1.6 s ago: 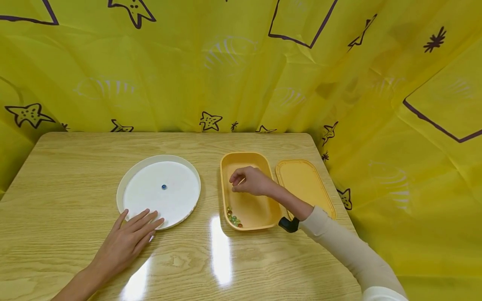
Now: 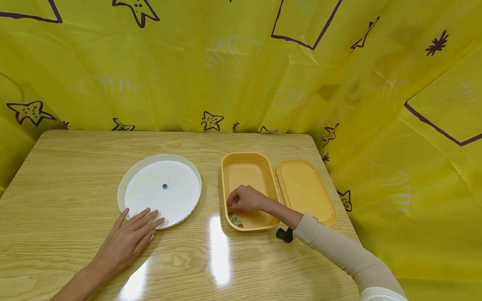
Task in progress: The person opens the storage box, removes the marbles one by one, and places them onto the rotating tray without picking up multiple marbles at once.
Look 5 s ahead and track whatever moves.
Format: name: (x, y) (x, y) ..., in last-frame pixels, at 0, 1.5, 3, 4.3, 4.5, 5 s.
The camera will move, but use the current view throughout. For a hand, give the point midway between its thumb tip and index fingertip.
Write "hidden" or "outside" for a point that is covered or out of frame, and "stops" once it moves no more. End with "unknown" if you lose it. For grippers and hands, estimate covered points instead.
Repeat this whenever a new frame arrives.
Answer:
yellow-green glass marble: hidden (225, 178) (175, 174) (169, 185) stops
right hand: (234, 210) (227, 179) (179, 175) (175, 185) stops

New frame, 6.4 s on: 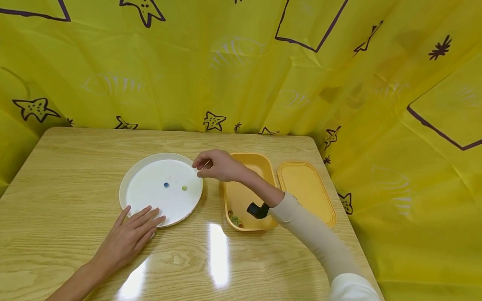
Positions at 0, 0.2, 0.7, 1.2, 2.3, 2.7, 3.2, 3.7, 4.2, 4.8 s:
amber-brown glass marble: (230, 213) (230, 213) (230, 213) (230, 213) (230, 213) (231, 212) (232, 210) (234, 193) (226, 178) (206, 173)
right hand: (199, 172) (210, 173) (236, 183) (238, 202) (234, 215) (234, 216) (235, 213) (237, 196) (229, 180) (208, 175)

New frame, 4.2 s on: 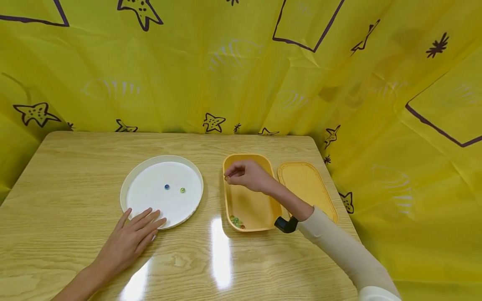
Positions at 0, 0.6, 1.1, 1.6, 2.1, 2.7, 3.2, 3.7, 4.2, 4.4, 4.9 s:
amber-brown glass marble: (227, 178) (206, 174) (189, 174) (177, 175) (173, 178) (171, 182) stops
right hand: (230, 181) (208, 176) (191, 175) (179, 177) (175, 180) (174, 183) (174, 184) (174, 184) (172, 184) (171, 182) (175, 180)

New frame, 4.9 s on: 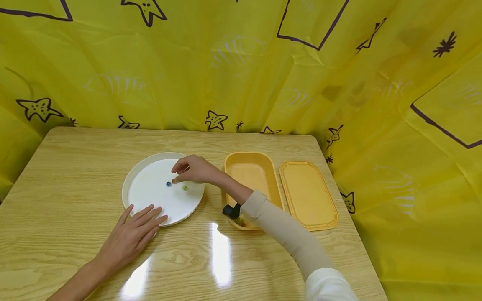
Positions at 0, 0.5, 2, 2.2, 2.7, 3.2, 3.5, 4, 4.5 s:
yellow-green glass marble: (233, 215) (233, 215) (233, 215) (233, 215) (234, 215) (234, 214) (235, 206) (233, 191) (228, 180)
right hand: (177, 177) (199, 175) (236, 211) (237, 214) (237, 217) (238, 215) (238, 207) (236, 192) (230, 181)

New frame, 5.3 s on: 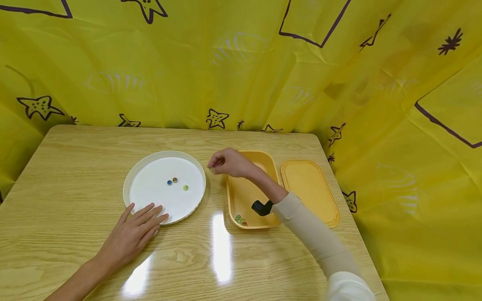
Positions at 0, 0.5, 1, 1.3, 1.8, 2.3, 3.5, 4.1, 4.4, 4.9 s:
yellow-green glass marble: (212, 170) (198, 169) (182, 171) (177, 172) (173, 172) (173, 172) (171, 177) stops
right hand: (214, 170) (200, 171) (184, 173) (178, 173) (175, 172) (175, 173) (172, 178) (173, 173) (177, 171) (196, 170)

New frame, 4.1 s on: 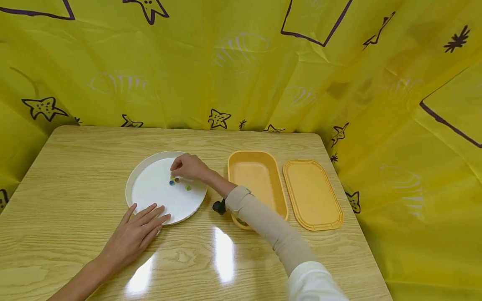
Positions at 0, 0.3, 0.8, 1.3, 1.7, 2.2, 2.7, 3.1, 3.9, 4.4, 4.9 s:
green glass marble: (240, 217) (240, 217) (240, 217) (240, 217) (240, 217) (240, 217) (240, 217) (240, 217) (241, 218) (240, 217) (241, 206)
right hand: (174, 174) (178, 171) (198, 171) (229, 177) (242, 191) (244, 208) (244, 216) (243, 218) (244, 220) (243, 220) (243, 209)

